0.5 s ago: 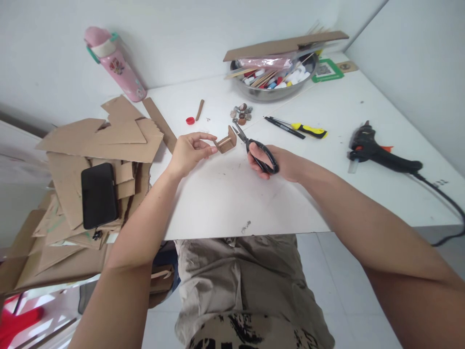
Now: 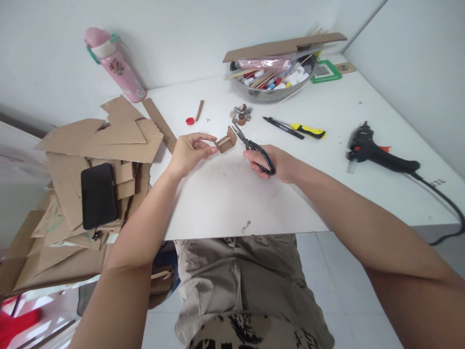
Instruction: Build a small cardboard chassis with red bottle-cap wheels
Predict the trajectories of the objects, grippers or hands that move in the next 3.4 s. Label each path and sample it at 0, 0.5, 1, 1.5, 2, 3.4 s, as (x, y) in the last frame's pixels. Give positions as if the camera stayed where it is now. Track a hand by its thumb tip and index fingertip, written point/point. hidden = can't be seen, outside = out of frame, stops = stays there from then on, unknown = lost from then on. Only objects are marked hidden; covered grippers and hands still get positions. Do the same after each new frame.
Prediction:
small U-shaped cardboard chassis: (227, 142) (233, 148) (235, 150) (236, 150) (236, 150) (232, 154)
black scissors: (254, 150) (261, 154) (264, 155) (268, 155) (267, 154) hidden
thin wooden skewer: (269, 111) (230, 147) (232, 149) (233, 148) (233, 149) (230, 152)
left hand: (220, 150)/(215, 142) (227, 156)/(221, 150) (230, 158)/(224, 152) (228, 156)/(224, 151) (229, 157)/(223, 152) (224, 159)/(222, 154)
right hand: (228, 154)/(255, 162) (236, 163)/(263, 167) (239, 140)/(257, 167) stops

